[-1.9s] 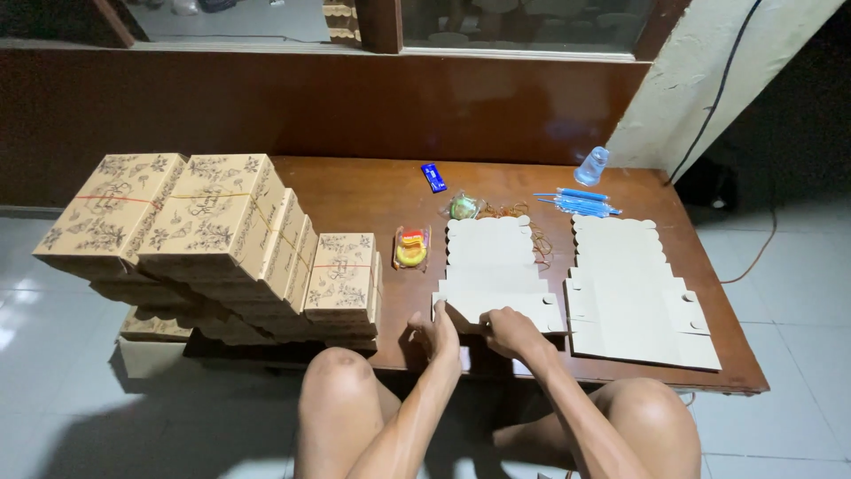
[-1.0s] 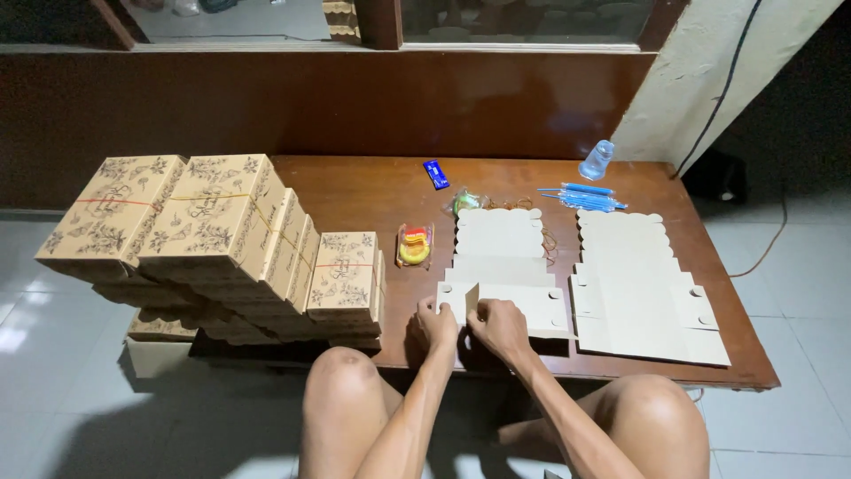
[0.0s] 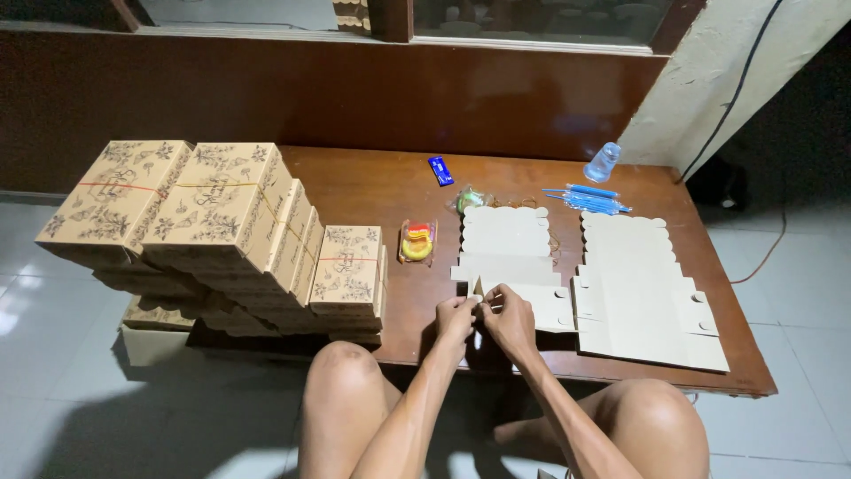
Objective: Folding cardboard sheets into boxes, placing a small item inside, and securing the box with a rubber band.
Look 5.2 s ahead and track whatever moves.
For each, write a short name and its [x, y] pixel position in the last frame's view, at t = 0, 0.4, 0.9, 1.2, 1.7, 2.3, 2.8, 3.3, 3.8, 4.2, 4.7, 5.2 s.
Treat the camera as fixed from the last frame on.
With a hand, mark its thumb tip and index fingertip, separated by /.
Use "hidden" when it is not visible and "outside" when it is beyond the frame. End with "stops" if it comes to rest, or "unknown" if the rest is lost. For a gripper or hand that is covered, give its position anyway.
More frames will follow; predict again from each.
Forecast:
white scalloped cardboard box sheet: [509, 270] [510, 271] [511, 272] [511, 272] [512, 272] [513, 272] [507, 277] [505, 279] [490, 275] [489, 272] [478, 272] [474, 271]
left hand: [479, 299]/[477, 302] [478, 301]/[477, 305] [476, 304]/[474, 306] [477, 302]/[477, 305] [473, 303]/[472, 304] [476, 302]/[477, 304] [476, 306]/[472, 308] [471, 304]/[464, 311] [448, 302]/[446, 306] [500, 317]/[496, 301] [499, 324]/[495, 330] [496, 308]/[486, 318]
right hand: [481, 307]/[484, 304] [485, 307]/[482, 304] [480, 308]/[478, 301] [482, 308]/[480, 301] [480, 308]/[479, 305] [484, 303]/[479, 299] [476, 311]/[473, 306] [475, 312]/[468, 308] [473, 321]/[499, 315] [534, 319]/[534, 323] [521, 316]/[511, 311] [519, 297]/[538, 272]

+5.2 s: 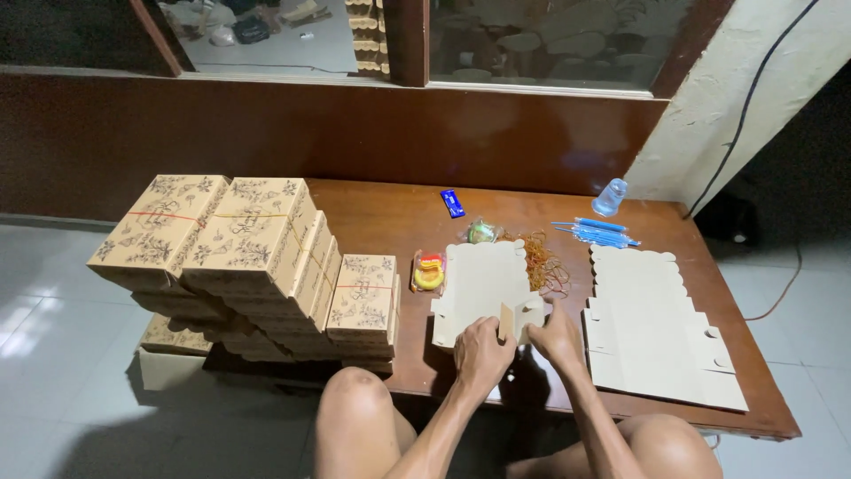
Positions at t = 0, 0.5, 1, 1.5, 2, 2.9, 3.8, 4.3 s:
white scalloped cardboard box sheet: [484, 298] [478, 296] [477, 297] [476, 297] [474, 297] [478, 299] [485, 312] [489, 319]
left hand: [505, 335]/[495, 344] [503, 337]/[497, 346] [509, 342]/[500, 350] [499, 339]/[502, 347] [499, 340]/[503, 346] [498, 345]/[507, 343] [493, 319]/[490, 314] [458, 312]/[426, 316]
right hand: [528, 325]/[546, 301] [522, 333]/[518, 322] [514, 343]/[519, 337] [508, 345]/[516, 336] [509, 351]/[515, 342] [507, 342]/[512, 339] [527, 362]/[534, 352] [521, 348]/[538, 334]

